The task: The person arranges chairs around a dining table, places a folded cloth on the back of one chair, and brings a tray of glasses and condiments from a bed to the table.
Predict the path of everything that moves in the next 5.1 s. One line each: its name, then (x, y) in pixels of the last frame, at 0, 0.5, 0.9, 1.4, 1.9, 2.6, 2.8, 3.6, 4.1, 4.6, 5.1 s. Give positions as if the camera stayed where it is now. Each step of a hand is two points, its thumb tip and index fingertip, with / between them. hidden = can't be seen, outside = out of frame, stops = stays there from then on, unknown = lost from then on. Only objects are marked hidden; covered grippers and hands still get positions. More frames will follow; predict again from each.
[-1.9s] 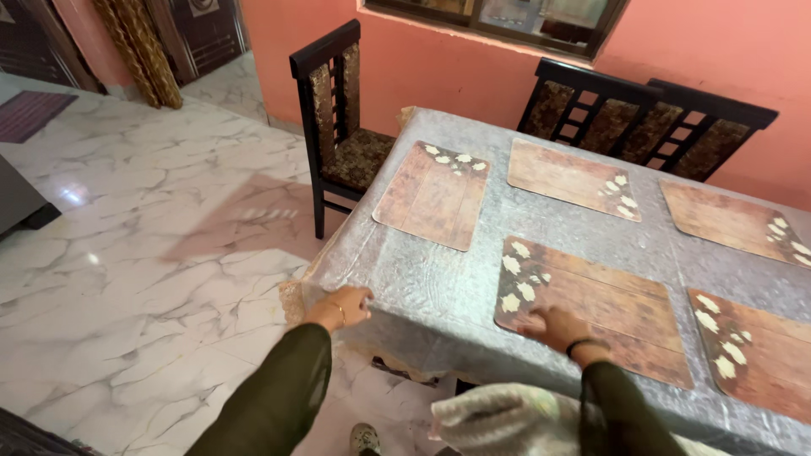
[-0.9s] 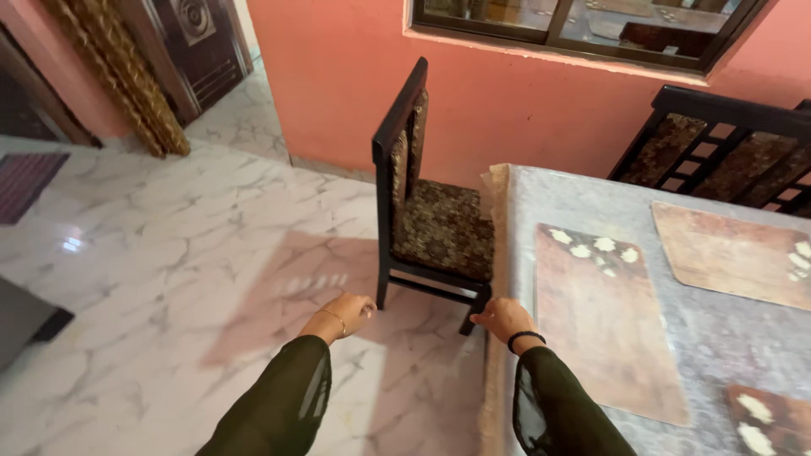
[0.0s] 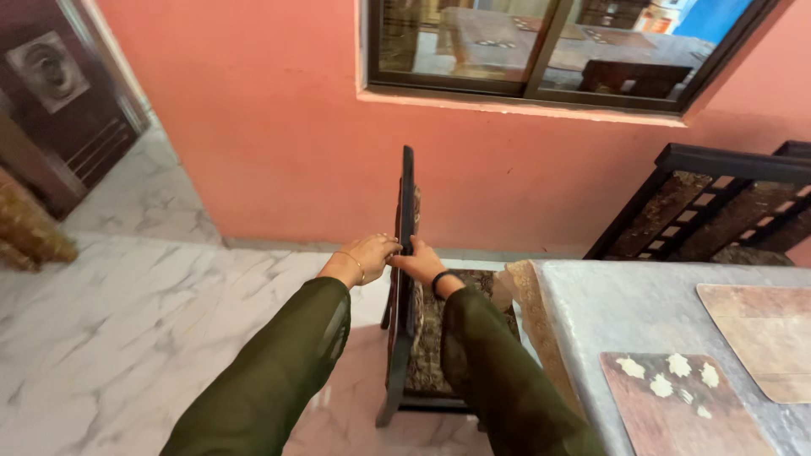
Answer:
dark wooden chair with floral upholstery: (418, 310) (450, 306) (461, 301) (435, 299) (410, 307) (394, 315) (389, 313) (388, 371) (414, 397) (441, 403) (471, 416)
left hand: (383, 255)/(396, 247) (453, 222)/(447, 228) (478, 232)/(466, 235) (409, 231)/(404, 235) (332, 259)/(354, 248) (312, 232)/(323, 241) (309, 232)/(318, 241) (312, 278)/(319, 285) (371, 312)/(373, 313) (424, 304)/(433, 306) (449, 326)/(471, 316)
right hand: (389, 259)/(415, 234) (430, 280)/(450, 252) (451, 276)/(472, 268) (386, 283)/(414, 276) (334, 296)/(363, 289) (329, 372)/(311, 408) (323, 366)/(304, 390) (285, 419)/(263, 444) (294, 435)/outside outside outside

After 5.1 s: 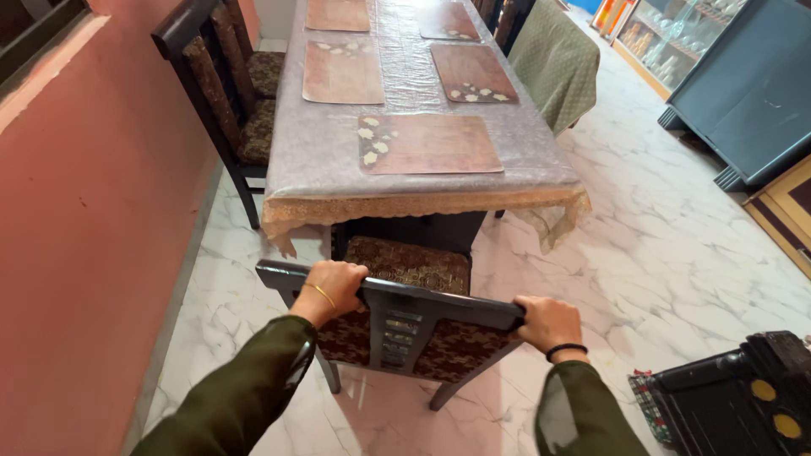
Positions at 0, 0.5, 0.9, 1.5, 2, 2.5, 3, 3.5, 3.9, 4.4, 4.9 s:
dark wooden chair with floral upholstery: (403, 314) (435, 313) (434, 303) (436, 300) (437, 304) (435, 298) (357, 268) (357, 268) (357, 268) hidden hidden
left hand: (362, 309)/(355, 282) (414, 289)/(415, 284) (412, 280)/(412, 272) (431, 297)/(423, 273) (441, 295)/(423, 272) (435, 289)/(423, 269) (341, 247)/(338, 260) (227, 212)/(231, 230) (192, 154)/(197, 166) (182, 102)/(180, 101) (205, 82)/(192, 72)
right hand: (515, 332)/(517, 310) (561, 304)/(562, 283) (560, 297)/(558, 276) (566, 291)/(561, 262) (487, 295)/(487, 264) (479, 289)/(486, 261) (384, 263)/(403, 242) (295, 214)/(315, 197) (279, 160)/(292, 144) (243, 127)/(257, 117) (237, 114)/(254, 111)

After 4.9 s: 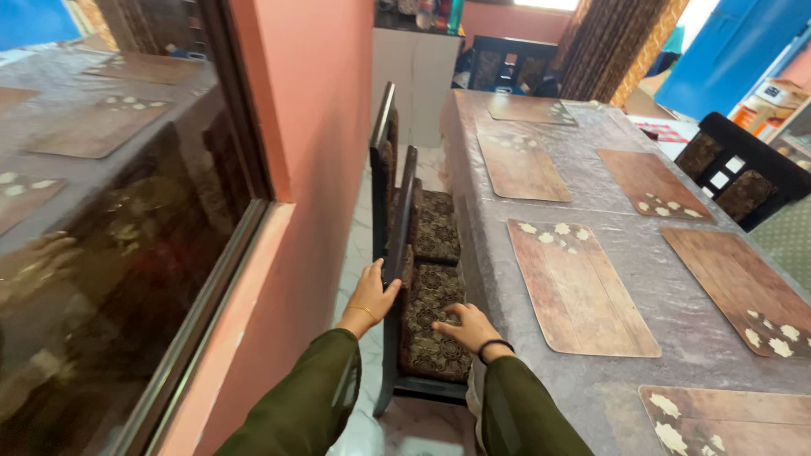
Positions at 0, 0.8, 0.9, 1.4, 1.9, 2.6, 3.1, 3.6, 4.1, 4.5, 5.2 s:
dark wooden chair with floral upholstery: (416, 301) (399, 278) (397, 278) (405, 278) (407, 263) (433, 326) stops
dark wooden chair with floral upholstery: (421, 209) (421, 209) (421, 209) (421, 209) (421, 209) (421, 209) (404, 175) (406, 177) (400, 180) (409, 200) (409, 200)
left hand: (398, 279)/(378, 257) (396, 253)/(391, 248) (397, 254)/(387, 242) (399, 258)/(391, 245) (397, 219)/(386, 212) (396, 178)/(352, 166) (376, 171)/(356, 168) (375, 179)/(359, 172) (388, 176)/(355, 173) (397, 193)/(381, 175) (454, 296)/(457, 284)
right hand: (434, 326)/(447, 309) (378, 237)/(408, 219) (379, 238)/(410, 218) (382, 240)/(408, 219) (389, 213)/(413, 192) (389, 153)/(391, 149) (354, 158)/(377, 142) (358, 159)/(382, 140) (360, 169)/(376, 153) (397, 195)/(399, 180) (496, 300)/(513, 276)

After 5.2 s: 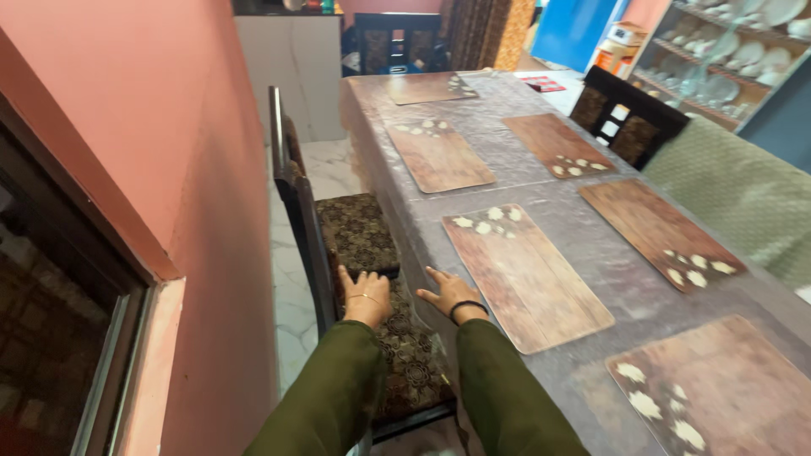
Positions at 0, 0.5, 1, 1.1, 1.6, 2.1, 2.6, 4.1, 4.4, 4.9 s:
left hand: (378, 300)/(379, 286) (434, 338)/(437, 324) (519, 375)/(533, 349) (525, 366)/(541, 331) (560, 379)/(563, 313) outside/(691, 437) outside outside outside (780, 242)/(775, 238)
right hand: (418, 294)/(430, 268) (494, 352)/(510, 318) (588, 387)/(601, 350) (591, 370)/(604, 332) (621, 373)/(633, 329) outside outside outside outside outside

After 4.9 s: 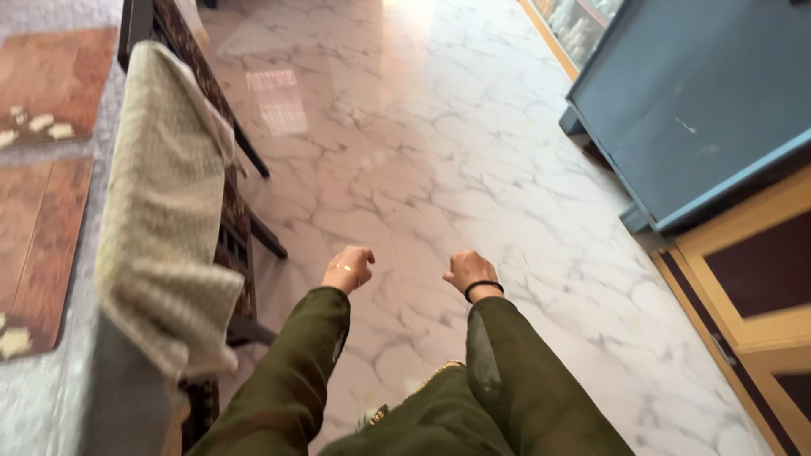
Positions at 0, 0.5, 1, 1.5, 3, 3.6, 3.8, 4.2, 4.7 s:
left hand: (359, 271)/(372, 261) (347, 173)/(349, 167) (279, 89)/(276, 78) (231, 15)/(215, 1) outside (14, 0)/outside (27, 0)/outside (36, 3)/(5, 7) outside
right hand: (446, 277)/(455, 273) (415, 155)/(421, 144) (350, 76)/(357, 71) outside outside outside outside outside outside

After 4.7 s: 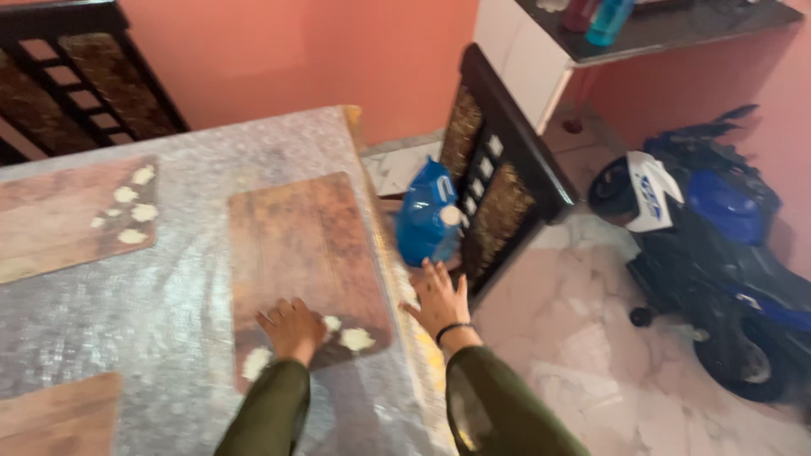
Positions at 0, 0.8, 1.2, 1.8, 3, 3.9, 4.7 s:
dark wooden chair with floral upholstery: (479, 190) (488, 203) (459, 191) (450, 167) (473, 180) (466, 167) (465, 181)
wood-print placemat with white flowers: (307, 272) (286, 237) stops
left hand: (320, 317)/(299, 301) (518, 174)/(489, 161) (480, 139)/(457, 138) (472, 131)/(459, 144) (488, 190)/(479, 207) (496, 178)/(497, 191) (488, 160)/(457, 201)
right hand: (402, 305)/(414, 276) (543, 191)/(544, 169) (499, 144)/(496, 124) (458, 118)/(440, 123) (470, 140)/(455, 132) (464, 136)/(449, 125) (459, 137)/(433, 135)

